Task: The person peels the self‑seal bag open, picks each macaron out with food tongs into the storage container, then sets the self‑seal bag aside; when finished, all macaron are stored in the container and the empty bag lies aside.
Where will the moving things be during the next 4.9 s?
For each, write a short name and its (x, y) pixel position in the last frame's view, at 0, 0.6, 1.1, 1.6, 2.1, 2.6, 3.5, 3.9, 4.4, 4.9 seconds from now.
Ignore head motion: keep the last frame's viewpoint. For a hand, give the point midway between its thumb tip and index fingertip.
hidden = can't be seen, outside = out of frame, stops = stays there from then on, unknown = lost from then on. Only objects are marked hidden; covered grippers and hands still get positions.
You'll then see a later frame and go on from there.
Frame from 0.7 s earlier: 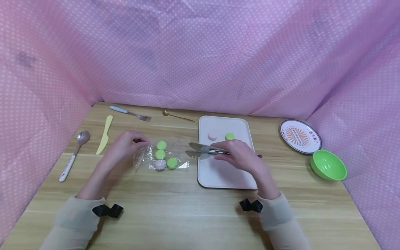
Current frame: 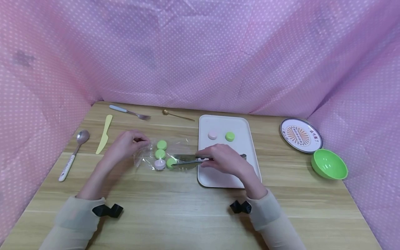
metal food tongs: (199, 158) (200, 156) (200, 156) (223, 147) (239, 147) (239, 148) (239, 149) (239, 149) (239, 148) (218, 148)
green macaron: (172, 162) (175, 159) (176, 159) (197, 146) (212, 145) stops
right hand: (197, 164) (197, 163) (197, 162) (219, 152) (235, 151) (234, 152) (235, 152) (235, 152) (235, 152) (215, 152)

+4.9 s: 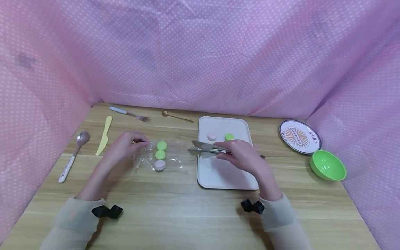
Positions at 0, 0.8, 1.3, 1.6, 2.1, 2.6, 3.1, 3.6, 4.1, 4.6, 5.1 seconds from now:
metal food tongs: (217, 149) (208, 154) (191, 153) (190, 154) (195, 154) (199, 153) (201, 153) (243, 148) (255, 151) stops
green macaron: (160, 155) (160, 155) (165, 157) (165, 157) (170, 156) (174, 156) (176, 155) (216, 144) (230, 148) stops
right hand: (214, 153) (203, 160) (188, 160) (187, 160) (193, 161) (197, 161) (198, 159) (238, 151) (253, 154) stops

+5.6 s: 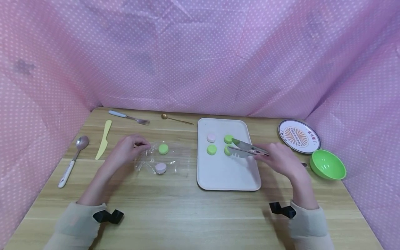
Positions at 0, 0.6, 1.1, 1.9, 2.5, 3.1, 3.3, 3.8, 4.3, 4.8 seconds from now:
metal food tongs: (256, 151) (209, 154) (193, 152) (189, 147) (190, 148) (194, 151) (192, 151) (193, 150) (219, 151) (241, 160)
green macaron: (163, 149) (163, 149) (163, 149) (166, 146) (166, 147) (170, 150) (171, 151) (171, 151) (195, 149) (216, 158)
right hand: (252, 153) (206, 160) (190, 159) (185, 154) (186, 155) (191, 158) (190, 157) (190, 156) (215, 156) (238, 164)

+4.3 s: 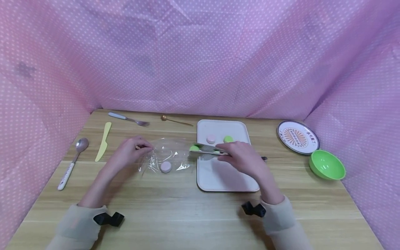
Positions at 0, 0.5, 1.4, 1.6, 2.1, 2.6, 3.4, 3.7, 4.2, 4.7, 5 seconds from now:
metal food tongs: (219, 151) (241, 161) (239, 165) (240, 165) (221, 154) (197, 159) (187, 165) (188, 164) (196, 158) stops
green macaron: (195, 150) (215, 159) (213, 165) stops
pink macaron: (166, 167) (166, 167) (166, 167) (166, 167) (166, 167) (166, 167) (163, 171) (163, 170) (172, 161) stops
right hand: (215, 156) (238, 165) (235, 169) (236, 169) (218, 159) (196, 166) (187, 171) (187, 169) (193, 163) stops

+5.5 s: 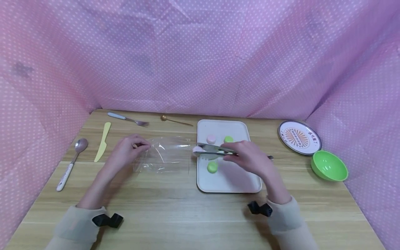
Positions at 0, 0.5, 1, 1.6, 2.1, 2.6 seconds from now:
metal food tongs: (224, 151) (257, 161) (258, 165) (258, 166) (259, 166) (272, 144)
pink macaron: (198, 151) (229, 159) (230, 166) stops
right hand: (221, 156) (255, 164) (256, 169) (255, 171) (256, 171) (268, 145)

